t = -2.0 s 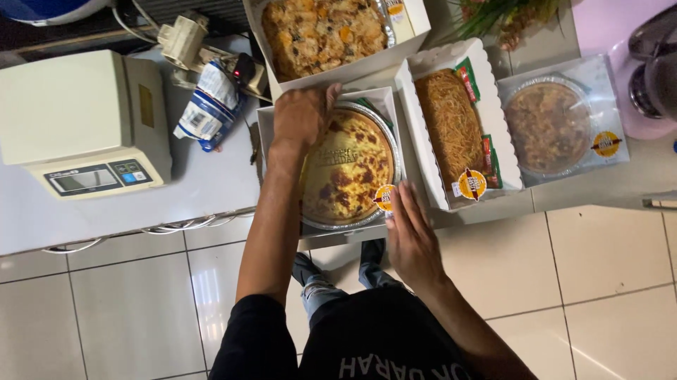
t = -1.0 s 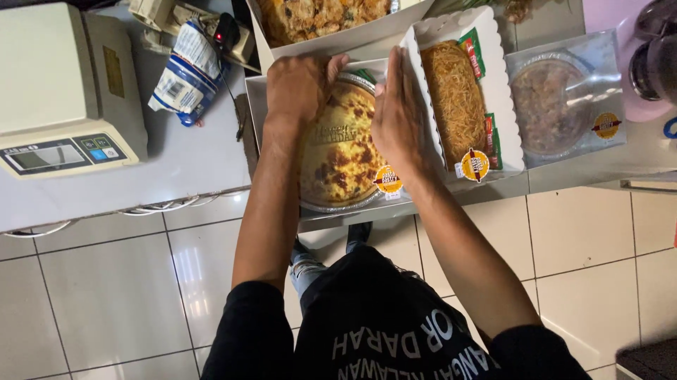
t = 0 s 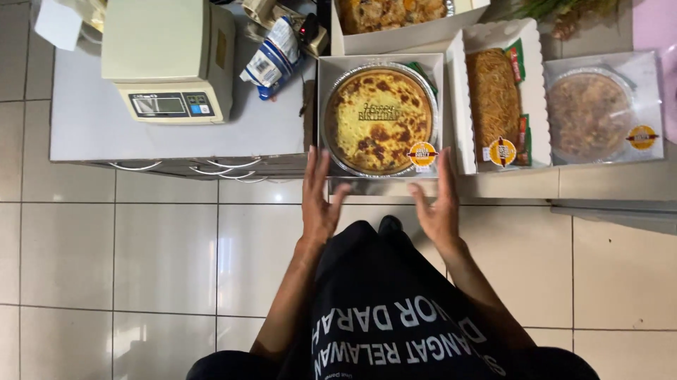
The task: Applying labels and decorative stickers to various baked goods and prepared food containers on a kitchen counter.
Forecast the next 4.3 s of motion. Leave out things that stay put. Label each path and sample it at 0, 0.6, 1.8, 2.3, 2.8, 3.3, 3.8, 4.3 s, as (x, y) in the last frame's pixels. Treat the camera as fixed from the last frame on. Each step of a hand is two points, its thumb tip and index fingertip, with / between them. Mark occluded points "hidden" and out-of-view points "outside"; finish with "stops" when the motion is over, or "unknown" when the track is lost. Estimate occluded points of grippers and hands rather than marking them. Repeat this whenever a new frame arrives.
white window box with bread pudding: (397, 16) (397, 16) (397, 16) (397, 16) (397, 16) (390, 0) outside outside
left hand: (345, 181)/(320, 147) (363, 181)/(362, 158) (329, 181)/(310, 153) (465, 299)/(458, 295) (206, 152)/(203, 136) outside outside (310, 22)/outside
right hand: (415, 183)/(445, 150) (400, 180)/(413, 156) (436, 224)/(432, 220) (343, 278)/(344, 269) (532, 95)/(516, 87) outside outside outside

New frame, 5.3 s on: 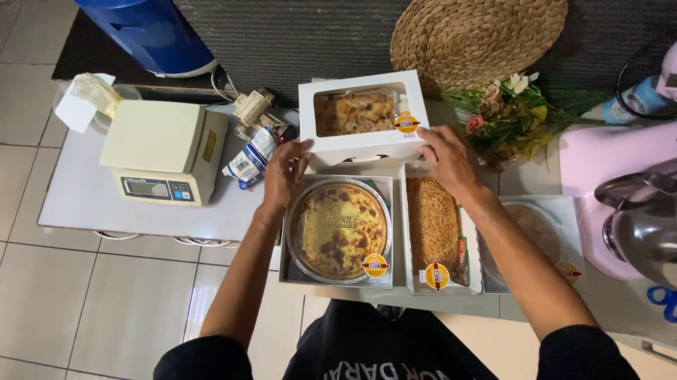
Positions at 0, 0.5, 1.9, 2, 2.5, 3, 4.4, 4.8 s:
left hand: (309, 155)/(311, 145) (308, 156)/(313, 145) (334, 161)/(312, 124) (337, 163)/(312, 125) (326, 163)/(311, 132) (326, 167)/(318, 145) (336, 146)/(334, 145) (196, 188)/(199, 190)
right hand: (419, 149)/(419, 130) (420, 148)/(420, 130) (389, 161)/(407, 114) (384, 161)/(404, 114) (390, 156)/(404, 121) (408, 151)/(405, 139) (451, 205)/(449, 178) (535, 251)/(540, 230)

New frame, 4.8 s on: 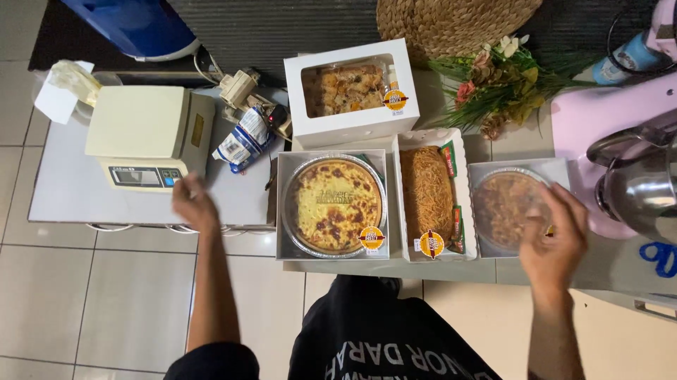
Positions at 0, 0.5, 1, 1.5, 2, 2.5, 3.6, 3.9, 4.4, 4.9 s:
white window box with bread pudding: (351, 92) (352, 90) (358, 88) (356, 82) (351, 85) (338, 86) (357, 97) stops
left hand: (193, 175)/(197, 178) (342, 136)/(293, 96) (328, 131)/(305, 101) (341, 115)/(279, 92) (262, 122)/(265, 128) (288, 130)/(283, 119) (456, 273)/(464, 276) (415, 284)/(413, 284) (436, 288)/(440, 277) (496, 294)/(476, 261)
right hand: (536, 213)/(540, 192) (510, 204)/(516, 184) (534, 231)/(541, 213) (534, 235)/(540, 215) (542, 238)/(548, 219) (537, 235)/(553, 214) (568, 253)/(580, 242) (486, 284)/(485, 278) (525, 280)/(529, 272) (572, 258)/(574, 245)

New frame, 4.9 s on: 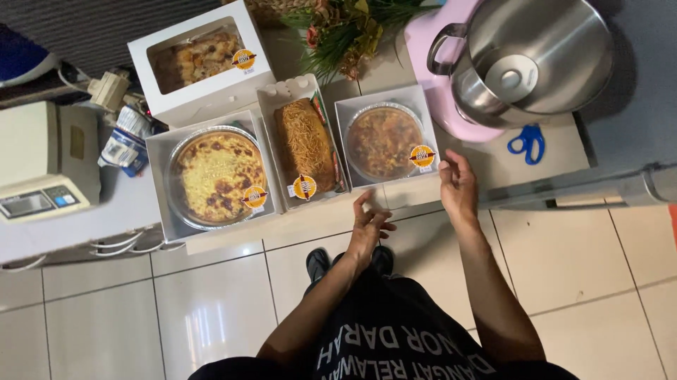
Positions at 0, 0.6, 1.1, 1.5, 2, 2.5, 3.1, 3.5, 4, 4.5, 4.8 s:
small clear-lidded box with brown pie: (387, 137) (393, 143) (397, 138) (402, 138) (396, 138) stops
left hand: (386, 216)/(371, 193) (364, 199)/(369, 196) (370, 213)/(358, 192) (316, 224)/(296, 211) (375, 195)/(368, 189) (365, 189)/(362, 190) (362, 183)/(361, 189) (361, 180)/(362, 188) (359, 178)/(357, 190) (354, 178)/(354, 194) (359, 182)/(355, 173)
right hand: (443, 163)/(447, 152) (451, 156)/(446, 150) (454, 158)/(451, 151) (455, 189)/(463, 175) (457, 156)/(455, 157) (447, 156)/(446, 156) (455, 148)/(453, 150) (455, 142)/(450, 144) (449, 142)/(447, 143) (451, 143)/(445, 147) (447, 148)/(442, 151)

